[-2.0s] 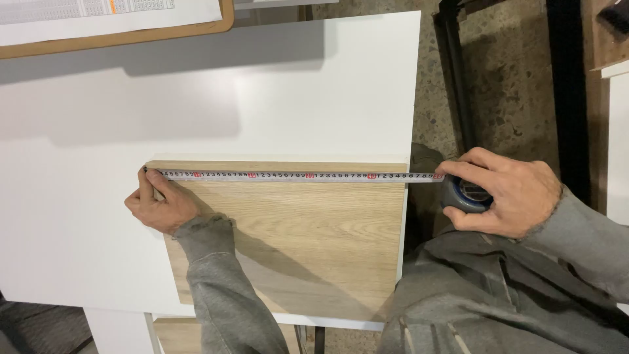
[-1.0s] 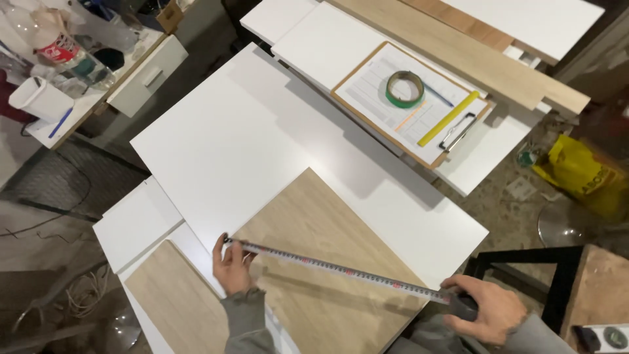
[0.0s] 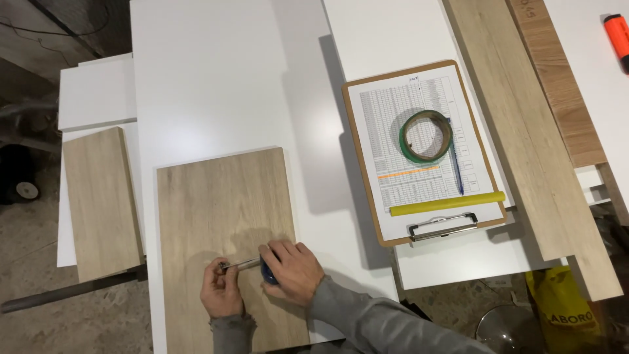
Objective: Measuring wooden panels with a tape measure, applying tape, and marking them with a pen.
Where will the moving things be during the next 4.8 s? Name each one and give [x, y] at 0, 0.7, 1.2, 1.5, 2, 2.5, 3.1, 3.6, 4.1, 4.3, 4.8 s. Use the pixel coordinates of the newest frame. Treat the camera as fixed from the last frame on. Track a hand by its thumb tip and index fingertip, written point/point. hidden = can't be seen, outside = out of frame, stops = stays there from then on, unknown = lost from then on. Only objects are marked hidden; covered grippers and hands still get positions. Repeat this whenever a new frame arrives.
blue and grey tape measure: [269, 269] [279, 279] stops
yellow ruler: [447, 204] [447, 204] [455, 208] [455, 209] [455, 214] [453, 214] [451, 213] [455, 217] [454, 217] [452, 214] [450, 212]
right hand: [270, 287]/[265, 249] [489, 205]/[493, 188] [484, 214]/[487, 199] [488, 216]/[488, 203] [492, 219]/[485, 207] [496, 218]/[484, 206] [494, 214]/[482, 204] [495, 220]/[485, 209] [494, 221]/[483, 208] [493, 218]/[483, 206] [489, 216]/[481, 203]

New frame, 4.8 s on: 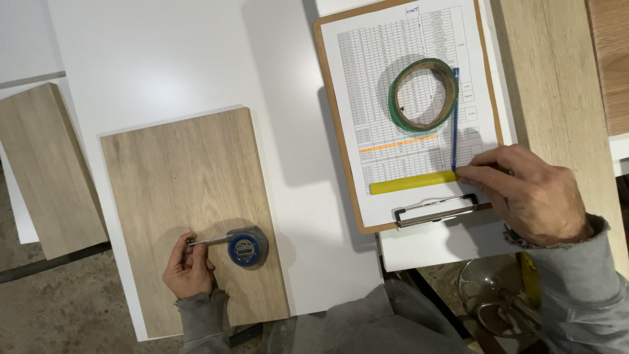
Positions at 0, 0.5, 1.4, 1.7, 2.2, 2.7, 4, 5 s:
blue and grey tape measure: [246, 247] [245, 247] [247, 246] [246, 247] [246, 248] [246, 247] [264, 254] [338, 263]
yellow ruler: [431, 179] [431, 176] [432, 178] [430, 178] [430, 176] [428, 173] [396, 173] [396, 173]
left hand: [201, 244]/[191, 233] [201, 244]/[192, 233] [202, 244]/[192, 233] [201, 244]/[192, 233] [201, 245]/[192, 234] [200, 245]/[190, 233] [189, 258]/[188, 246] [164, 275]/[159, 271]
right hand: [479, 184]/[470, 169] [476, 183]/[468, 166] [475, 183]/[465, 167] [477, 181]/[465, 167] [478, 178]/[465, 162] [476, 175]/[463, 161] [245, 282]/[244, 243] [311, 297]/[317, 258]

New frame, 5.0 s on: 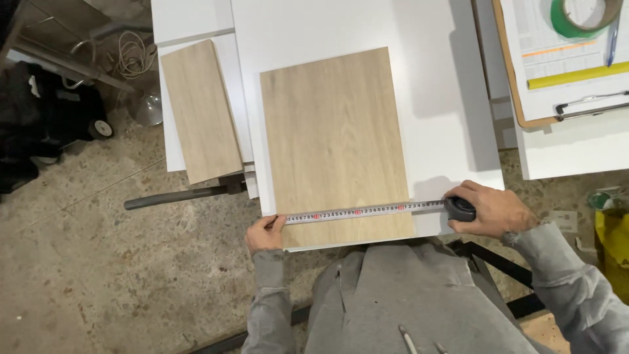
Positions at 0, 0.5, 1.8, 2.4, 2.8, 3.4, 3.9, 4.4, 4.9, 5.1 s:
blue and grey tape measure: [459, 208] [458, 209] [433, 161] stops
yellow ruler: [588, 74] [588, 74] [588, 74] [589, 81] [588, 85] [568, 81] stops
roll of green tape: [585, 12] [585, 12] [585, 12] [585, 12] [585, 12] outside [523, 188] [479, 199] [477, 197] [487, 179]
left hand: [283, 217]/[276, 216] [281, 217]/[273, 214] [438, 167]/[428, 152] [582, 135]/[564, 84] [573, 138]/[564, 87] [544, 144]/[525, 119] [524, 195]/[499, 165] [478, 239]/[475, 202] [485, 238]/[466, 182] [497, 220]/[472, 168]
right hand: [451, 225]/[448, 195] [454, 227]/[452, 199] outside [610, 50]/outside [616, 49]/outside outside [540, 211]/[532, 212] [476, 236]/[482, 206] [479, 235]/[478, 213] [482, 220]/[487, 196]

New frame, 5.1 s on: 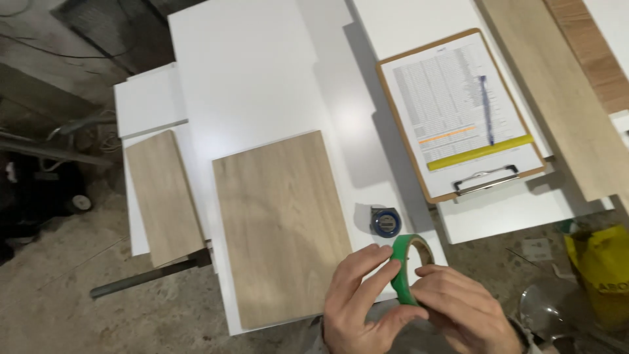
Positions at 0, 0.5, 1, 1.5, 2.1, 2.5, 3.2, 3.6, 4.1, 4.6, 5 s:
roll of green tape: [413, 268] [404, 276] [404, 279] [401, 279] [400, 273] [401, 269] [411, 276] [411, 275] [416, 266] [417, 252] [414, 244]
left hand: [422, 313]/[394, 263] [408, 334]/[381, 277] [405, 336]/[378, 280] [402, 330]/[375, 280] [411, 320]/[379, 264] [392, 287]/[376, 255] [390, 266]/[386, 262] [388, 265]/[385, 265] [398, 271]/[387, 249] [380, 245]/[379, 243] [380, 232]/[362, 234]
right hand: [416, 309]/[414, 287] [406, 324]/[397, 300] [409, 325]/[394, 302] [412, 327]/[391, 303] [425, 316]/[393, 293] [426, 308]/[394, 287] [437, 308]/[411, 293] [435, 307]/[409, 291] [435, 304]/[413, 281] [429, 284]/[409, 258] [430, 266]/[418, 249]

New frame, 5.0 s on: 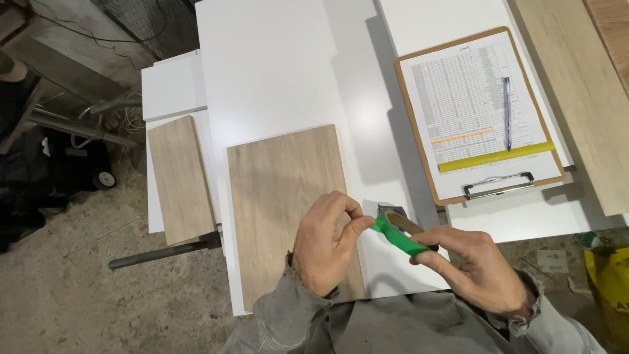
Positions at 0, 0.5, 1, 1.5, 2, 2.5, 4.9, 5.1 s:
roll of green tape: [406, 234] [427, 237] [511, 146] [468, 110] hidden hidden hidden hidden
blue ballpoint pen: [507, 114] [507, 114] [507, 114] [507, 114] hidden hidden [414, 137] [279, 154]
strip of green tape: hidden [379, 229] [286, 234] [279, 212] [244, 149] [246, 142] [254, 138] [254, 138]
left hand: [373, 219]/[355, 219] [351, 216]/[343, 222] [283, 265]/[270, 265] [264, 221]/[264, 225] [250, 151]/[243, 155] [250, 146]/[243, 152] [246, 152]/[226, 155] [244, 154]/[228, 156]
right hand: [421, 258]/[412, 241] [418, 235]/[426, 236] [530, 139]/[516, 153] [336, 194]/[323, 202] [271, 144]/[285, 147] [277, 139]/[291, 143] [405, 152]/[402, 158] [294, 162]/[289, 163]

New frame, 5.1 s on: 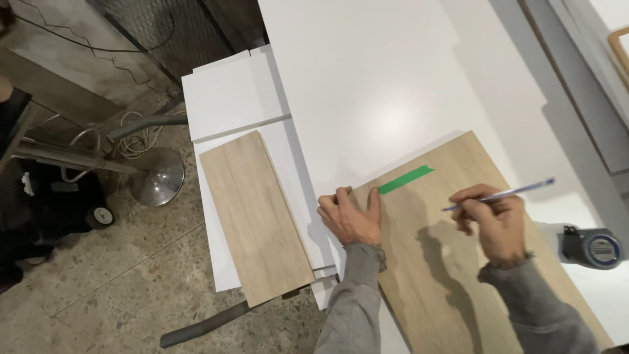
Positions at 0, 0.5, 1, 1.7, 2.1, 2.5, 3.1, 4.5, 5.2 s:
blue ballpoint pen: [499, 195] [410, 185] [438, 187] [425, 180] [427, 179] [441, 176] [457, 166] stops
wide light oak panel: [472, 261] [472, 261] [472, 261] [472, 261] [472, 261] [461, 216] [487, 217] [475, 208] [475, 208]
left hand: [378, 192]/[351, 194] [374, 190]/[355, 185] [364, 202]/[333, 183] [373, 203]/[339, 176] [373, 201]/[348, 178] [384, 226]/[357, 181] [396, 224]/[370, 173] [396, 226]/[383, 173] [397, 225]/[384, 173]
right hand: [474, 200]/[464, 201] [395, 186]/[395, 182] [412, 188]/[411, 185] [405, 183]/[406, 179] [408, 181]/[408, 177] [416, 181]/[417, 177] [426, 174]/[425, 171] [430, 173]/[431, 169] [432, 172]/[433, 168]

